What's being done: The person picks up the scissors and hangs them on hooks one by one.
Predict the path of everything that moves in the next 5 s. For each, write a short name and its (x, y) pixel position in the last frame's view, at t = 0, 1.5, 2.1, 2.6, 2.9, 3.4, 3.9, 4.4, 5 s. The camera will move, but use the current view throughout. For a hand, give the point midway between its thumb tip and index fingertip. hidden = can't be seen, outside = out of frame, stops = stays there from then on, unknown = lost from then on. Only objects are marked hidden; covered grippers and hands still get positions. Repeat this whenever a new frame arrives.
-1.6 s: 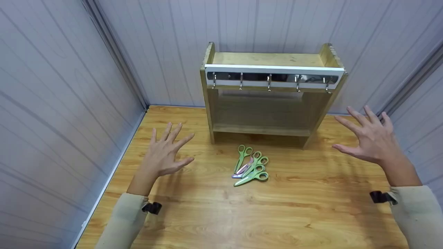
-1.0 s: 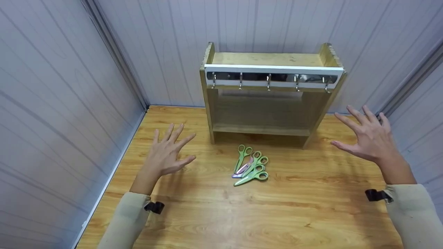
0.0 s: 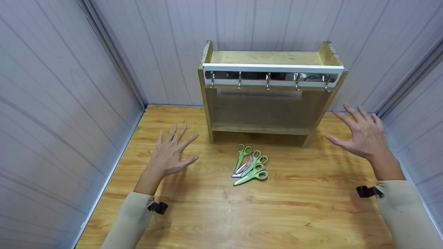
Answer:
left hand: (196, 144) (205, 144) (211, 145) (214, 146) (217, 147) (223, 148) (226, 149) (229, 151) (231, 153)
right hand: (328, 124) (326, 114) (325, 110) (327, 107) (326, 105) (323, 103) (318, 103) stops

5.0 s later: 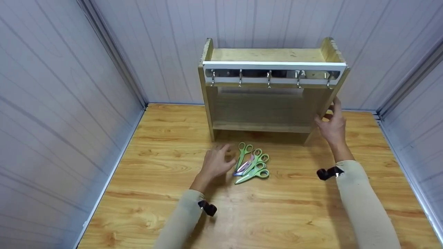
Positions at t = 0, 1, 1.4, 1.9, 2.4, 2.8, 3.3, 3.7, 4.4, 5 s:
left hand: (232, 151) (236, 155) (236, 157) (236, 159) (234, 161) (237, 160) (236, 159) stops

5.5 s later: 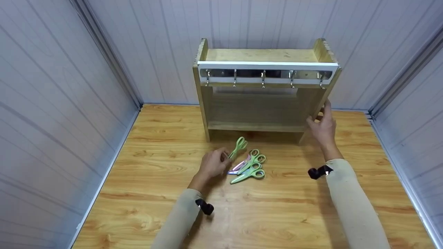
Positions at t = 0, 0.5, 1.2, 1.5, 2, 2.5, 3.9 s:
green scissors: (237, 149) (236, 144) (234, 138) (233, 134) (229, 126) (224, 118) (211, 98)
left hand: (228, 157) (226, 154) (224, 150) (224, 146) (221, 137) (216, 130) (204, 113)

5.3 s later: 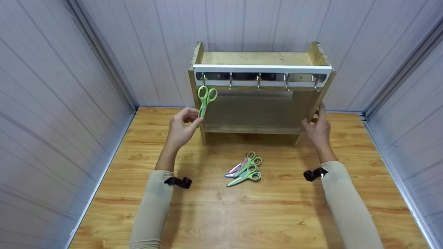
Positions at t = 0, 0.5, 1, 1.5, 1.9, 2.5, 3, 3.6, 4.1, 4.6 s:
left hand: (199, 115) (202, 115) (202, 113) (201, 113) (198, 115) (198, 121) (198, 125) (204, 132) (210, 136) (219, 143)

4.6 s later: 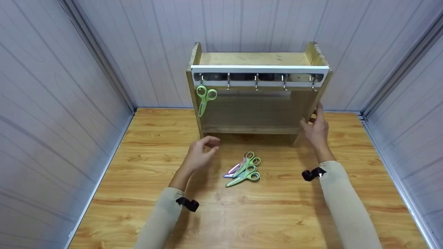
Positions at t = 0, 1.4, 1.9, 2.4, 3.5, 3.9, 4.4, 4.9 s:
left hand: (217, 143) (234, 161) (237, 169) (237, 176) stops

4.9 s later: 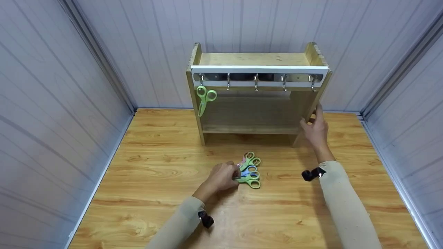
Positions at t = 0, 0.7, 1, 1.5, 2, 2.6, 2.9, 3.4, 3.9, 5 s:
green scissors: (246, 180) (246, 181) (246, 181) (245, 180) (246, 180) (247, 177) (247, 173) (247, 166) (245, 160) (244, 149)
left hand: (234, 178) (235, 180) (235, 179) (236, 179) (236, 180) (238, 177) (236, 174) (235, 168) (234, 162) (232, 153)

